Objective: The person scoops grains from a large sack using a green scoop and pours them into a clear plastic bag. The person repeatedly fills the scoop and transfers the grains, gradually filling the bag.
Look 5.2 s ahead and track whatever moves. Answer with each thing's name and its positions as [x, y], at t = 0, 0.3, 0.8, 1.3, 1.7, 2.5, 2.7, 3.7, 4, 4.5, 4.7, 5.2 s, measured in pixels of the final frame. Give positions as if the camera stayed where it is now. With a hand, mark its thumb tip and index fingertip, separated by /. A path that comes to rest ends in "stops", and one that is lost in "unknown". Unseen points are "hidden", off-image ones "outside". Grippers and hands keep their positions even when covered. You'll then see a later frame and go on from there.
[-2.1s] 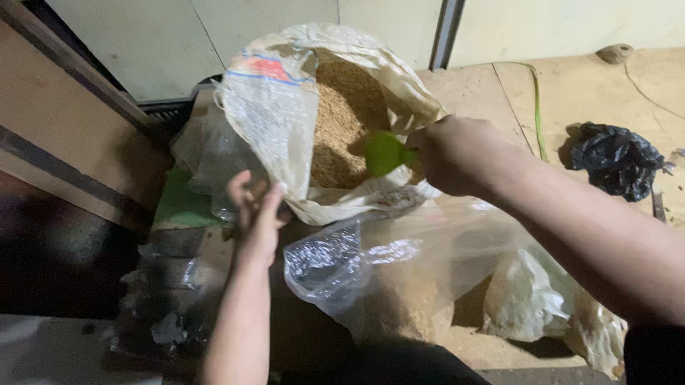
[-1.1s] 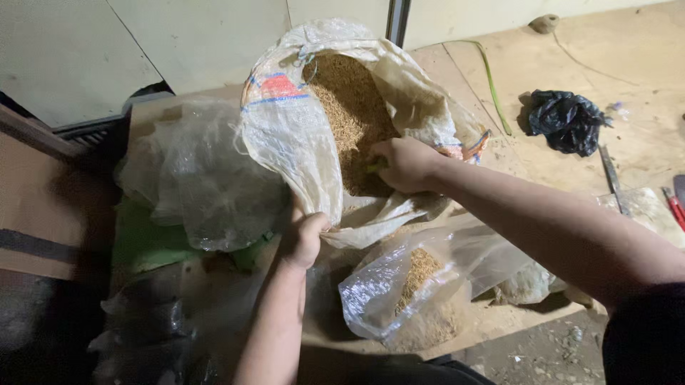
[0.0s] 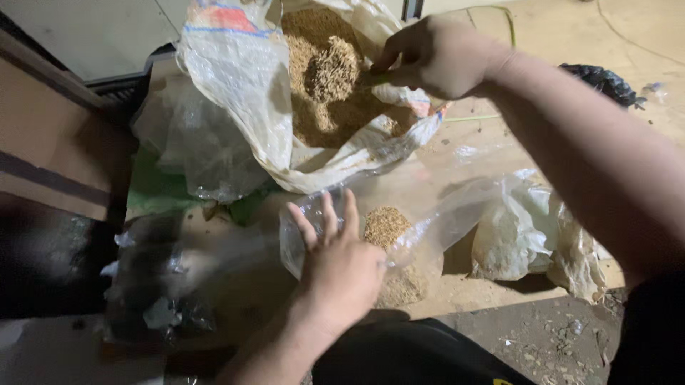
green plastic scoop: [348, 73] [376, 91] [415, 171] [429, 169] [552, 229] [491, 249] [505, 271] [489, 277] [460, 258] [520, 171] [462, 139] [342, 90]
left hand: [377, 267]/[365, 280] [394, 256]/[379, 255] [400, 263]/[383, 266] [415, 285]/[404, 234] [283, 321]/[264, 307] [251, 341]/[267, 352] [263, 344]/[276, 354] [356, 335]/[343, 335] [344, 315]/[342, 323] [260, 289]/[250, 283] [251, 247]/[228, 233] [259, 146]/[224, 119]
right hand: [387, 83]/[379, 69] [419, 95]/[408, 83] [461, 164]/[438, 158] [487, 165]/[454, 138] [521, 261]/[513, 255] [460, 277]/[458, 268] [454, 277]/[455, 263] [452, 284]/[457, 281] [452, 287]/[453, 286] [510, 231]/[510, 210] [502, 188]/[507, 171] [360, 95]/[373, 103]

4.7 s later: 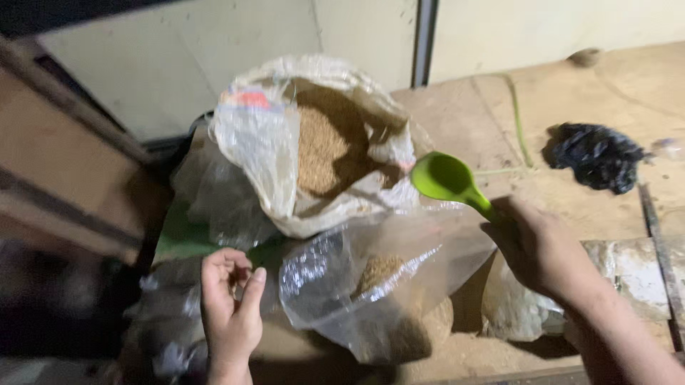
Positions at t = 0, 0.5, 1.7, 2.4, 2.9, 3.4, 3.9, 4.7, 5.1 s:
green plastic scoop: [449, 181] [348, 138] [336, 156] [340, 128] [347, 130] [369, 143] [414, 188] [389, 186] [361, 130]
white woven sack of grain: [317, 144] [317, 144] [309, 145] [313, 131] stops
clear plastic bag of grain: [380, 283] [380, 283] [380, 283] [384, 269] [387, 267] [391, 267] [389, 269] [388, 259] [377, 273]
left hand: [260, 270]/[241, 257] [275, 184]/[250, 161] [267, 199]/[256, 164] [367, 288]/[361, 239] [368, 291]/[368, 290] [382, 280]/[373, 278] [384, 281]/[373, 276] [363, 269]/[350, 257] [300, 174]/[282, 133]
right hand: [487, 225]/[493, 210] [364, 142]/[376, 149] [346, 157]/[346, 153] [366, 122]/[363, 126] [377, 116]/[369, 122] [402, 129]/[390, 130] [445, 166]/[431, 169] [435, 176]/[432, 165] [399, 126]/[382, 118]

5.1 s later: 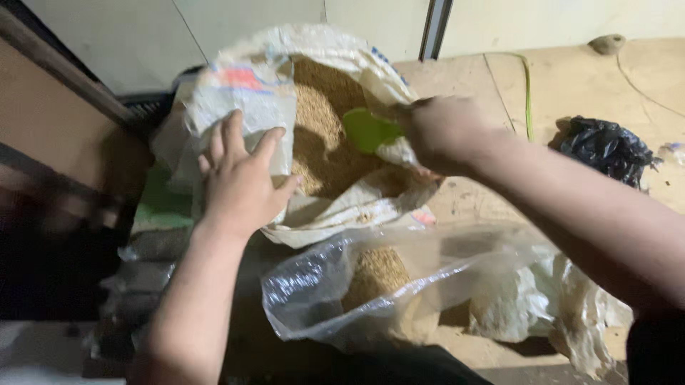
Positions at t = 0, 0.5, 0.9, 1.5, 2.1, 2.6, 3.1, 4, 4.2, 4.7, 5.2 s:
green plastic scoop: [371, 130] [336, 73] [328, 123] [335, 159] [330, 128] [347, 123] [365, 135] [406, 238] [422, 248] [523, 291] [525, 314]
left hand: [299, 181]/[281, 131] [245, 130]/[253, 81] [256, 142]/[253, 80] [270, 152]/[262, 94] [316, 252]/[312, 225] [362, 299]/[373, 295] [380, 339]/[377, 336] [380, 350]/[376, 344] [380, 352]/[375, 337] [272, 365]/[249, 338] [281, 348]/[305, 348]
right hand: [416, 130]/[396, 117] [362, 109]/[347, 86] [345, 122]/[346, 115] [346, 160]/[340, 159] [358, 131]/[358, 128] [380, 130]/[368, 132] [401, 133]/[392, 133] [455, 249]/[439, 237] [473, 262]/[460, 229] [508, 339]/[504, 318] [489, 339]/[489, 326]

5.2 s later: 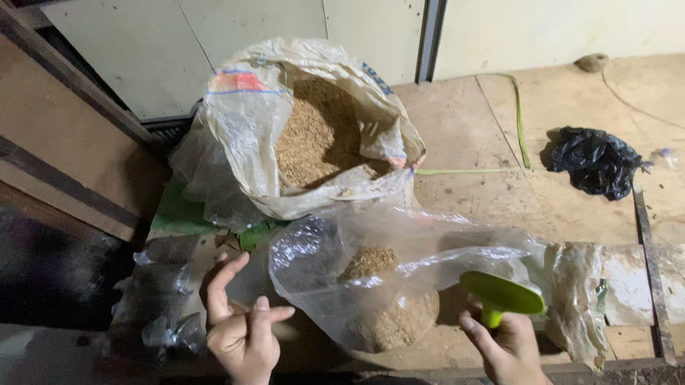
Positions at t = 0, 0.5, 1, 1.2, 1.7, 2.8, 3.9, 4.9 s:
green plastic scoop: [501, 296] [467, 189] [300, 177] [300, 183] [328, 130] [322, 161] [323, 124] [369, 156]
white woven sack of grain: [310, 128] [310, 128] [310, 128] [310, 136] [310, 135] [316, 143] [306, 135] [306, 135]
left hand: [264, 304]/[285, 305] [207, 289]/[223, 301] [223, 229]/[225, 207] [256, 192]/[250, 171] [270, 202]/[265, 165] [274, 197]/[274, 169] [283, 261]/[303, 256] [325, 305]/[335, 215]
right hand: [468, 322]/[468, 310] [458, 252]/[463, 232] [317, 173]/[327, 172] [323, 176]/[326, 180] [343, 124]/[355, 123] [331, 168]/[338, 171] [347, 126]/[348, 132] [417, 165]/[396, 158]

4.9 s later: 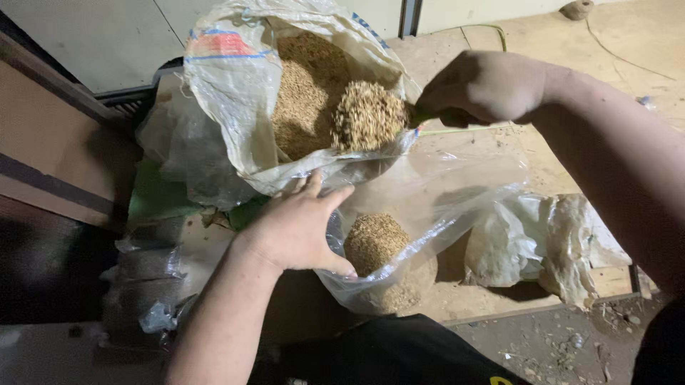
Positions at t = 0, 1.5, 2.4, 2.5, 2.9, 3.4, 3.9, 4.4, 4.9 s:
green plastic scoop: [382, 115] [348, 119] [326, 108] [325, 114] [321, 121] [324, 85] [343, 85] [391, 128] [420, 151]
clear plastic bag of grain: [391, 241] [369, 244] [369, 244] [369, 244] [369, 244] [369, 244] [380, 249] [377, 244] [385, 234]
left hand: [348, 280]/[346, 184] [299, 131]/[313, 113] [297, 149]/[301, 122] [299, 151]/[298, 110] [317, 153]/[281, 83] [314, 151]/[306, 120] [354, 259]/[373, 222] [362, 221]/[349, 167] [383, 225]/[358, 153]
right hand: [437, 123]/[414, 116] [359, 111]/[353, 112] [336, 116]/[333, 113] [335, 119]/[329, 116] [338, 124]/[332, 114] [349, 98]/[351, 87] [381, 93]/[374, 85] [438, 128]/[418, 119] [473, 165]/[460, 144]

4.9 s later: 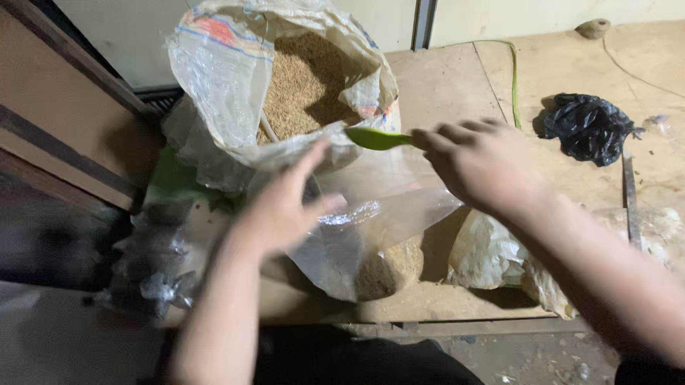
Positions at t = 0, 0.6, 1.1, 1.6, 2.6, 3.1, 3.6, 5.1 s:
green plastic scoop: [378, 138] [422, 261] [431, 220] [363, 109] [319, 49] [317, 104] [317, 129] [302, 98]
white woven sack of grain: [285, 83] [285, 83] [285, 83] [285, 83] [281, 105] [292, 108] [287, 110] [286, 99]
clear plastic bag of grain: [359, 225] [346, 238] stops
left hand: [340, 202]/[323, 136] [331, 309]/[333, 312] [301, 284]/[300, 288] [196, 249]/[198, 255] [229, 190]/[223, 163] [256, 176]/[264, 162] [262, 170]/[277, 165] [210, 175]/[195, 148]
right hand: [424, 153]/[415, 134] [458, 294]/[447, 274] [463, 276]/[458, 239] [392, 163]/[390, 127] [330, 73]/[334, 53] [334, 105]/[335, 101] [338, 125]/[332, 124] [330, 104]/[321, 105]

